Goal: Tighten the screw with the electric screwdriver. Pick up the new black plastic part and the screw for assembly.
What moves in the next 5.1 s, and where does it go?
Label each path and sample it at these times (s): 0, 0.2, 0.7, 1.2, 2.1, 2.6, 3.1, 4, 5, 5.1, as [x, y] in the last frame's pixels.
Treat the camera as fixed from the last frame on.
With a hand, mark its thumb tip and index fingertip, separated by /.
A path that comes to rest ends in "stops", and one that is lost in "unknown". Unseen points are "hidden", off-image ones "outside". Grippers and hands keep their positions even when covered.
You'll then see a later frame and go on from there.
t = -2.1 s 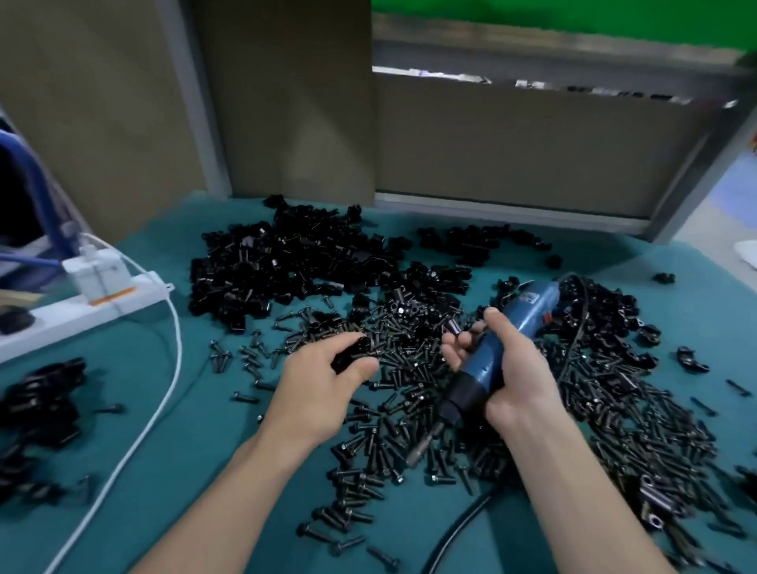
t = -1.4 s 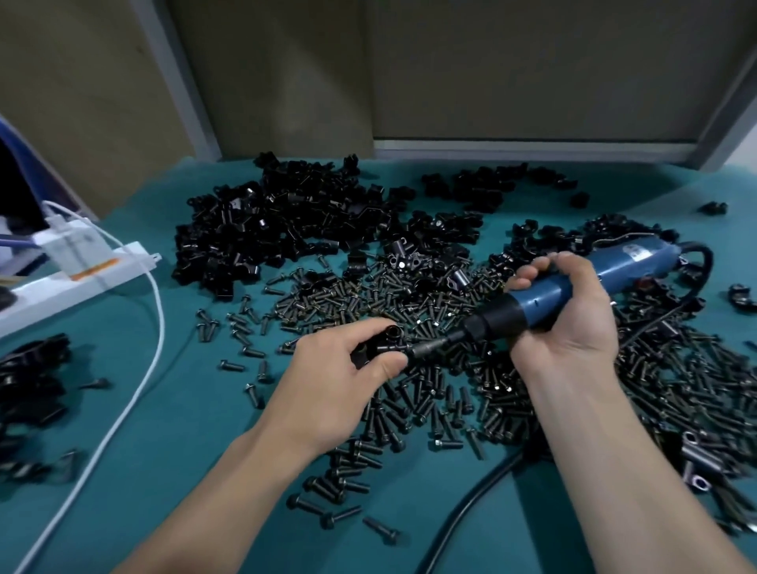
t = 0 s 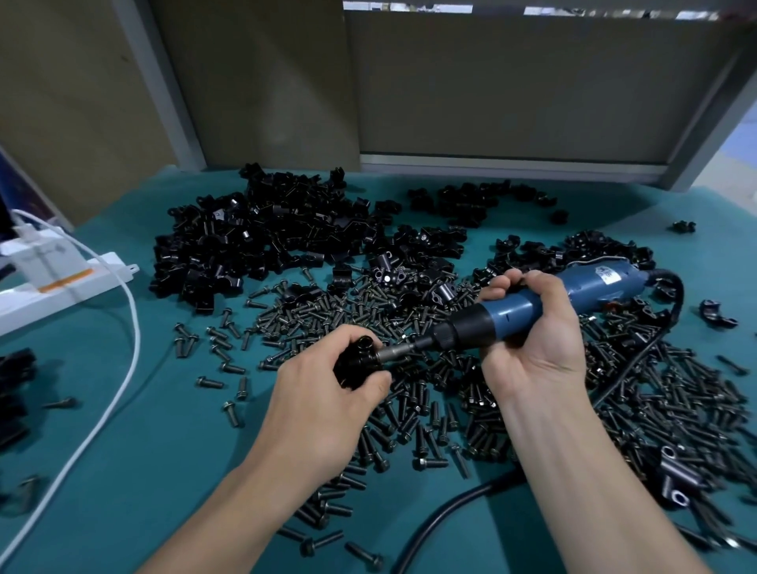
blue electric screwdriver: [523, 310] [518, 310] [515, 311] [524, 292] [524, 313] [541, 308] [487, 292] [419, 303] stops
black plastic clamp assembly: [357, 361] [353, 364] [354, 364] [354, 359] [352, 387] [313, 326] [294, 313] [326, 321] [317, 320] [317, 320]
left hand: [384, 373]/[384, 357] [378, 379]/[380, 364] [379, 384]/[368, 379] [380, 385]/[372, 380] [389, 415]/[365, 425] [345, 345]/[338, 319] [324, 305]/[313, 305] [351, 327]/[344, 314] [347, 323]/[333, 309] [346, 325]/[333, 313]
right hand: [510, 269]/[521, 274] [504, 269]/[516, 274] [498, 271]/[512, 276] [506, 259]/[517, 253] [525, 289]/[530, 259] [537, 275]/[545, 252] [479, 317]/[506, 289] [490, 362]/[444, 356] [411, 354]/[394, 352] [411, 362]/[404, 363]

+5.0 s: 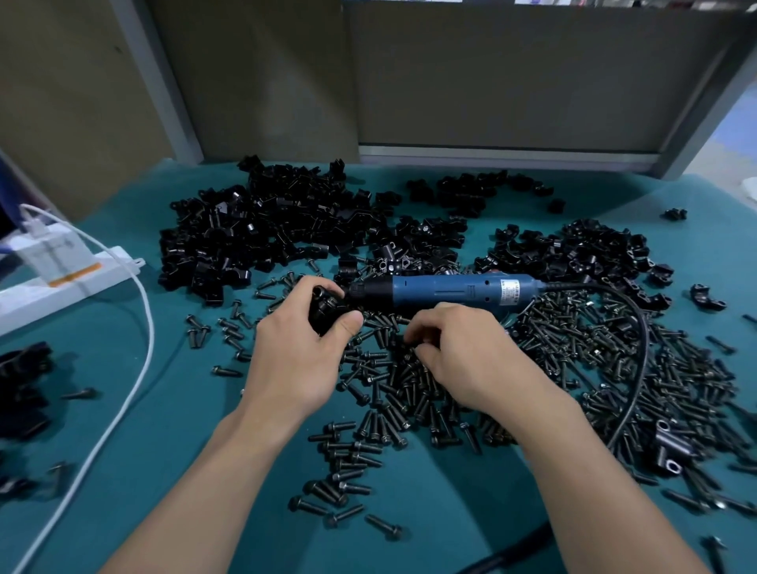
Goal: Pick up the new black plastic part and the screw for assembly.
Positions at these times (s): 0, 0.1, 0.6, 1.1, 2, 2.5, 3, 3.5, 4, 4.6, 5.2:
black plastic clamp assembly: [329, 309] [329, 309] [337, 314] [340, 320] [337, 317] [354, 324] [354, 317] [366, 318] [375, 331] stops
dark metal screw: hidden hidden [422, 336] [449, 300] [428, 328] [423, 316] [412, 306] [401, 317] [397, 321] [397, 320] [401, 328]
left hand: [357, 312]/[344, 299] [356, 313]/[344, 302] [366, 316]/[355, 302] [372, 324]/[361, 310] [368, 317]/[349, 297] [383, 331]/[370, 315] [383, 321]/[368, 306] [401, 329]/[386, 307] [405, 346]/[391, 315] [404, 353]/[391, 320] [402, 356]/[393, 321]
right hand: [419, 340]/[402, 339] [418, 349]/[412, 349] [429, 328]/[416, 326] [450, 299]/[432, 295] [421, 355]/[400, 301] [420, 295]/[423, 318] [424, 303]/[420, 302] [408, 309]/[409, 310] [399, 316]/[408, 333] [399, 319]/[407, 344] [408, 328]/[405, 337]

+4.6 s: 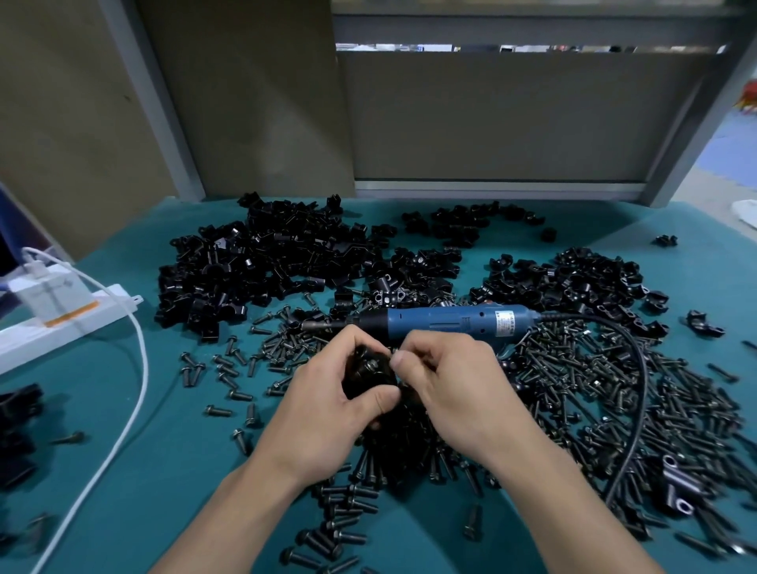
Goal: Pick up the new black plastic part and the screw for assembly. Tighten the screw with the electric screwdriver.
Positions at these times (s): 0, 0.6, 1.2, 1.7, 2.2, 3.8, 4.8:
blue electric screwdriver: [421, 322] [421, 322] [421, 322] [421, 322] [421, 322] [451, 311] [531, 320]
black plastic clamp assembly: [368, 372] [370, 371] [370, 373] [369, 372] [369, 370] [288, 335] [358, 372]
dark metal screw: [392, 355] [396, 364] [395, 356] [391, 358] [394, 359] hidden [385, 379]
left hand: [398, 389]/[386, 355] [397, 392]/[388, 356] [400, 393]/[390, 357] [395, 389]/[388, 361] [396, 388]/[387, 359] [318, 328]/[298, 316] [393, 395]/[376, 377]
right hand: [393, 354]/[402, 379] [402, 363]/[399, 372] [403, 353]/[407, 378] [396, 356]/[401, 380] [402, 350]/[405, 378] [435, 288]/[449, 302] [502, 300]/[521, 289]

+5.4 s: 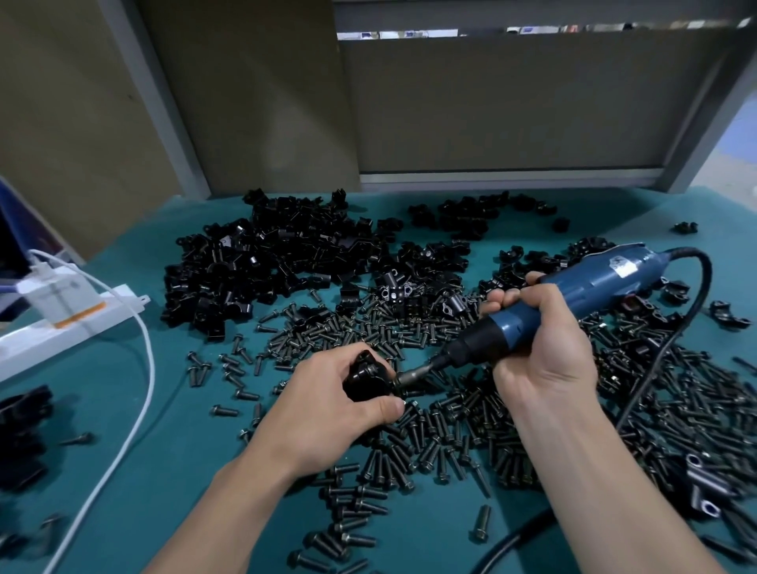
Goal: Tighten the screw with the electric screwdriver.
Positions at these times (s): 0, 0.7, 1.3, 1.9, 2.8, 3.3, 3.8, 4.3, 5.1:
blue electric screwdriver: [538, 314] [530, 314] [530, 316] [541, 311] [523, 316] [519, 317] [523, 309] [527, 316] [529, 312]
black plastic clamp assembly: [367, 376] [364, 383] [363, 378] [362, 376] [356, 380] [355, 379] [354, 378] [362, 376] [319, 347]
left hand: [405, 402]/[387, 386] [395, 417]/[386, 398] [398, 408]/[385, 389] [398, 401]/[393, 379] [380, 401]/[394, 377] [380, 403]/[393, 380] [377, 404]/[386, 387] [394, 405]/[399, 357] [353, 357]/[348, 328]
right hand: [503, 294]/[527, 277] [491, 296]/[515, 280] [496, 291]/[520, 279] [505, 286]/[528, 275] [481, 297]/[508, 285] [478, 298]/[505, 285] [487, 294]/[503, 264] [502, 295]/[516, 263] [536, 287]/[527, 275]

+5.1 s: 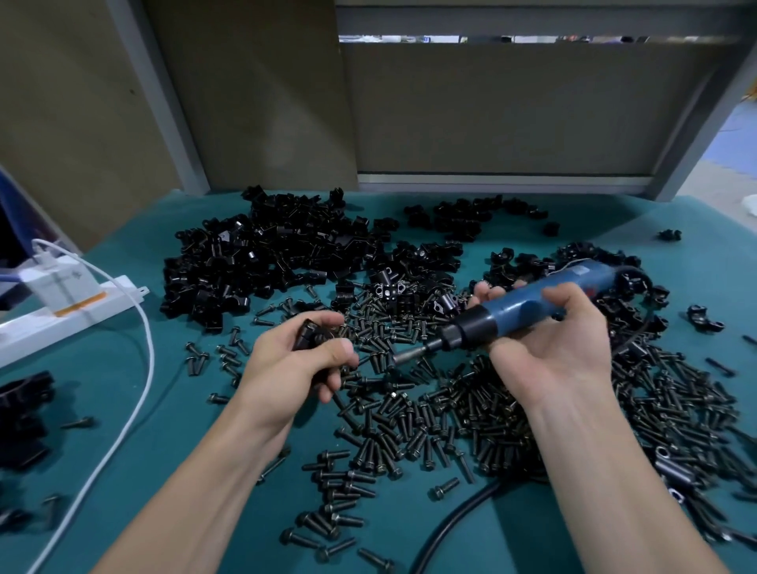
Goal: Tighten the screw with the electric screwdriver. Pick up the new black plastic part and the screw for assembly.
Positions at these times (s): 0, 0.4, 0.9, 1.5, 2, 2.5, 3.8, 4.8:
blue electric screwdriver: [515, 311] [476, 321] [458, 324] stops
black plastic clamp assembly: [315, 340] [306, 336] [330, 332] [367, 320] [365, 316] [179, 287] hidden hidden
left hand: [346, 350]/[343, 322] [330, 330]/[333, 319] [336, 331]/[355, 306] [372, 358]/[363, 293] [348, 325]/[354, 295] [168, 311]/[153, 274] [136, 347]/[132, 294] [346, 309]/[346, 250]
right hand: [522, 288]/[515, 276] [475, 319]/[491, 311] [346, 334]/[336, 341] [372, 324]/[357, 307] [342, 338]/[359, 301] [183, 328]/[182, 297] [255, 302]/[258, 229] [349, 301]/[363, 273]

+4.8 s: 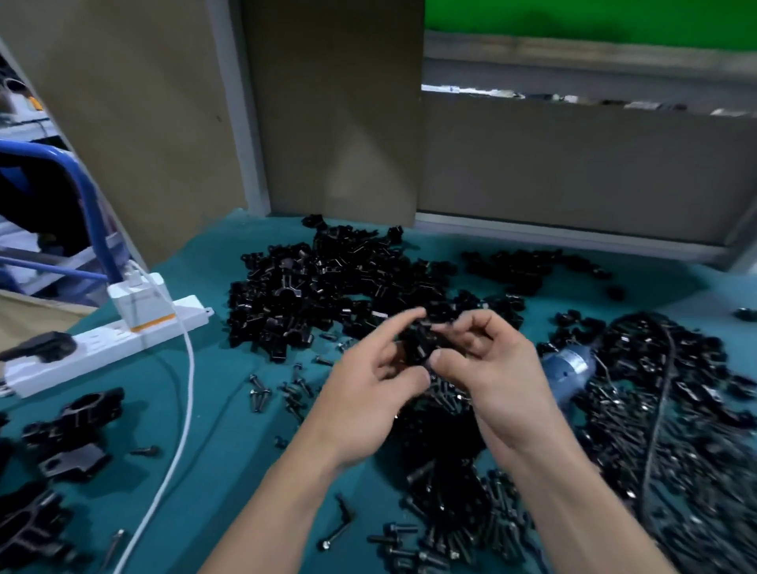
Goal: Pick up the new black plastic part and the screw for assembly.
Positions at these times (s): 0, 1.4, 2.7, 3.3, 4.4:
black plastic clamp body: [416, 342] [488, 389] [589, 319] [572, 340] [418, 387]
small black plastic clamp cap: hidden hidden hidden [703, 323] [453, 396]
left hand: [432, 373]/[435, 309] [492, 407]/[502, 377] [602, 315]/[616, 314] [586, 339]/[605, 338] [450, 399]/[451, 381]
right hand: [429, 361]/[451, 337] [489, 424]/[480, 435] [631, 353]/[617, 332] [712, 328]/[711, 313] [453, 424]/[447, 388]

